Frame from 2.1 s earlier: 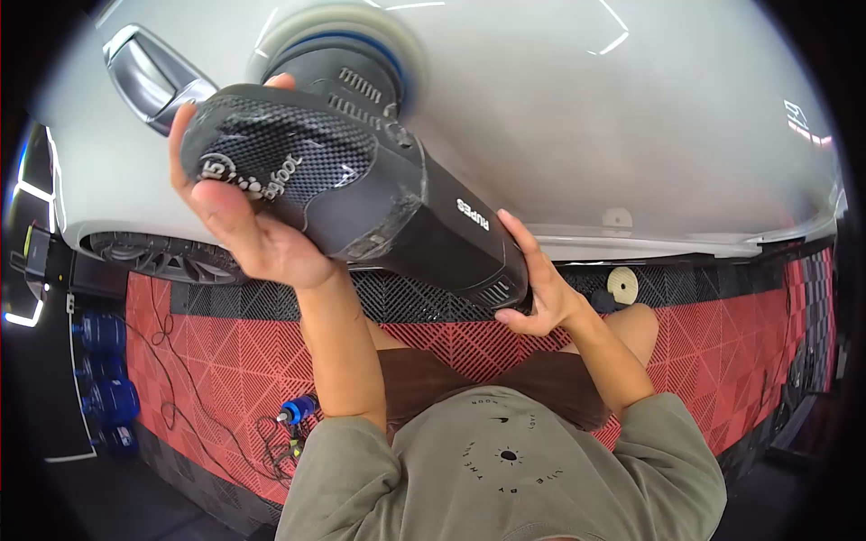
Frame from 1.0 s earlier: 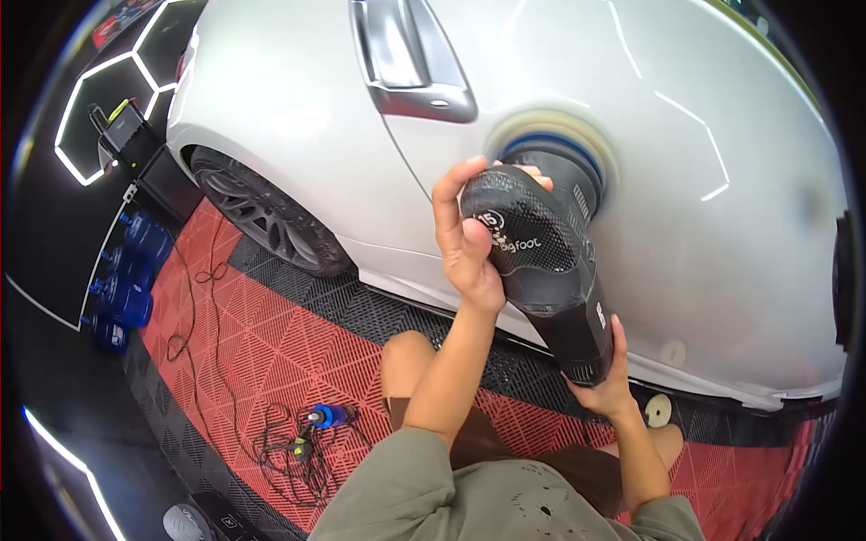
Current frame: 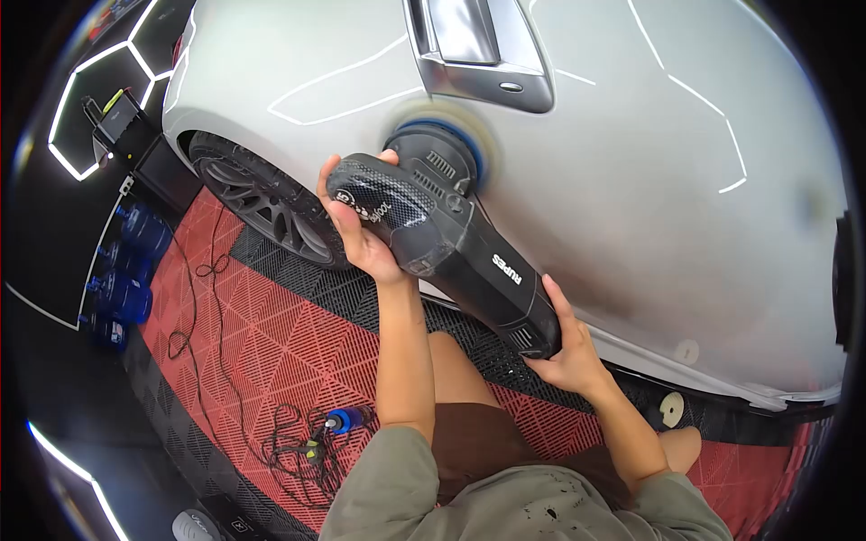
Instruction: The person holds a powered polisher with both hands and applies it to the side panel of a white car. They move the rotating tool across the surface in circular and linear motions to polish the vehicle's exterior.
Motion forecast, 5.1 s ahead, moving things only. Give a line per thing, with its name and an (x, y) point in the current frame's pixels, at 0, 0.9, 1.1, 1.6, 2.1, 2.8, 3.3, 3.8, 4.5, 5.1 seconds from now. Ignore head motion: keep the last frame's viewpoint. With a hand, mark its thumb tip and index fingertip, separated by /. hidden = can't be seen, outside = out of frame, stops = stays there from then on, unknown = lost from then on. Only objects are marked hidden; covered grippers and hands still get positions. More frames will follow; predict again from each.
black Rupes power polisher: (436, 237) (432, 233) (443, 235) (609, 289) (702, 331) (769, 373) (790, 371) (730, 306) (593, 232) (797, 333)
left hand: (326, 211)/(337, 159) (320, 208)/(329, 157) (328, 208)/(338, 157) (542, 273)/(542, 183) (727, 351)/(729, 271) (808, 402)/(818, 351) unknown
right hand: (528, 355)/(549, 274) (529, 353)/(549, 271) (535, 354)/(557, 275) (611, 389)/(659, 331) (666, 416)/(700, 360) (708, 430)/(747, 387) (694, 430)/(721, 400) (660, 407)/(710, 345) (587, 372)/(643, 300) (711, 428)/(754, 369)

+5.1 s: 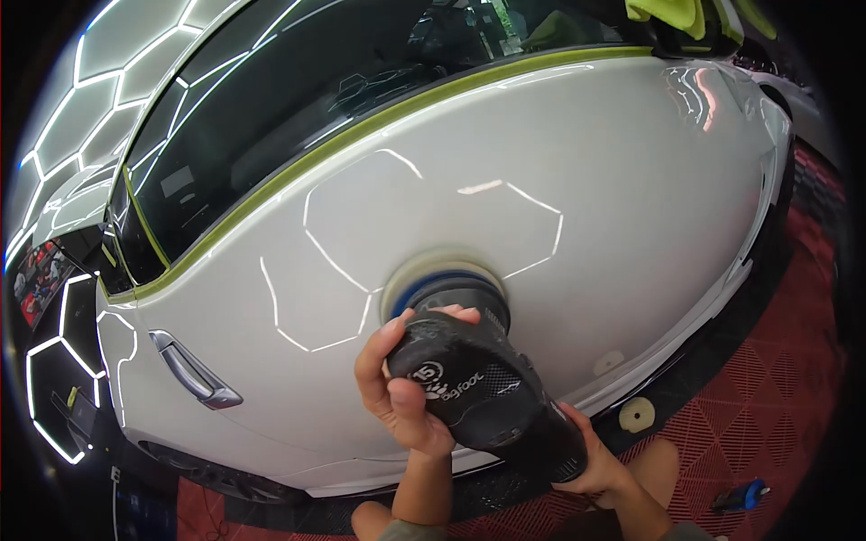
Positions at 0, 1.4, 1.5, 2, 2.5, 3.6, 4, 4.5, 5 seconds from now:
black Rupes power polisher: (490, 385) (238, 431) (237, 431) (391, 368) (611, 268) (227, 405) (377, 327) (626, 211) (321, 323)
left hand: (380, 388)/(380, 310) (164, 417)/(165, 374) (164, 416)/(167, 375) (248, 332)/(282, 257) (564, 153)/(558, 124) (146, 377)/(149, 333) (222, 253)/(264, 185) (580, 74)/(581, 57) (179, 269)/(197, 212)
right hand: (548, 484)/(559, 402) (344, 513)/(334, 446) (344, 514)/(335, 445) (500, 492)/(509, 399) (601, 436)/(604, 412) (345, 509)/(339, 429) (489, 480)/(503, 374) (614, 416)/(626, 353) (448, 476)/(463, 380)

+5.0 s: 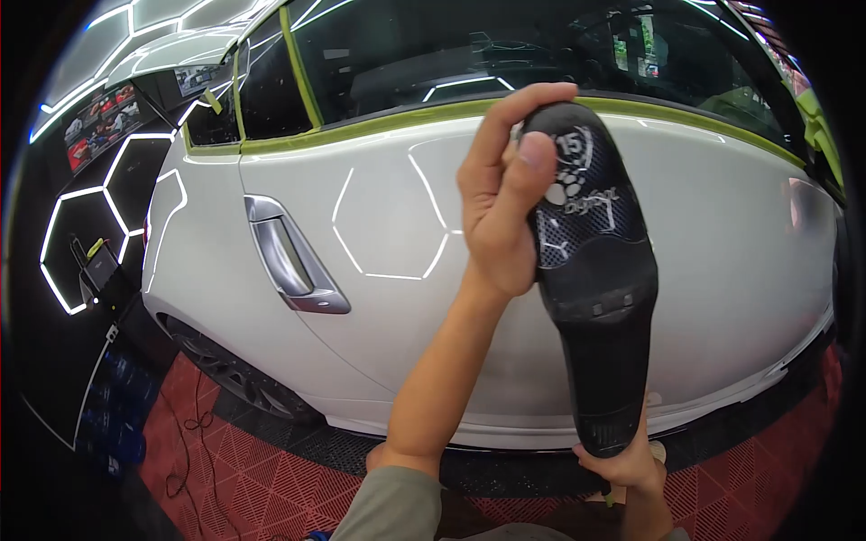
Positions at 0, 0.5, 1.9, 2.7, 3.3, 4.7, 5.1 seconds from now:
black Rupes power polisher: (598, 270) (330, 264) (780, 237) (389, 209) (241, 181) (297, 240) (290, 230)
left hand: (538, 130)/(559, 84) (215, 208)/(255, 148) (784, 118)/(772, 97) (247, 138)/(269, 99) (173, 142)/(185, 117) (201, 181)/(210, 151) (198, 170)/(209, 139)
right hand: (576, 452)/(625, 365) (413, 432)/(449, 337) (708, 406)/(720, 367) (489, 410)/(527, 320) (371, 342)/(381, 270) (413, 407)/(435, 316) (413, 395)/(436, 305)

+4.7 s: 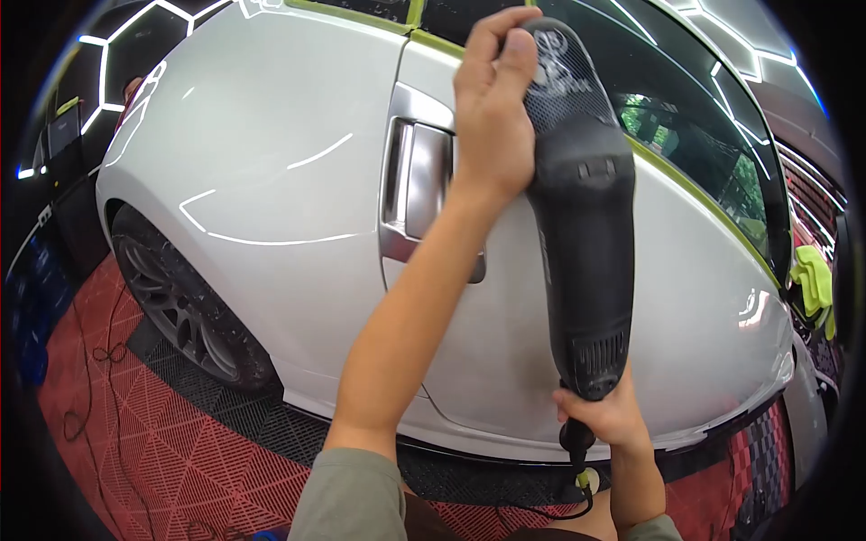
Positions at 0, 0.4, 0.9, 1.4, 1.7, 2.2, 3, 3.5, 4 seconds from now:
black Rupes power polisher: (585, 189) (582, 174) (575, 275) (600, 307) (587, 224) (562, 383) (689, 407) (696, 410) (622, 411)
left hand: (518, 31)/(535, 18) (506, 16)/(529, 5) (539, 138)/(556, 108) (559, 198)/(570, 168) (529, 68)/(552, 51) (566, 348)/(570, 284) (732, 400)/(734, 371) (735, 413)/(743, 392) (661, 419)/(673, 390)
right hand: (557, 397)/(595, 311) (563, 384)/(601, 302) (535, 440)/(579, 367) (564, 462)/(571, 441) (561, 419)/(575, 381) (544, 483)/(583, 418) (639, 477)/(658, 433) (625, 487)/(632, 470) (579, 486)/(597, 446)

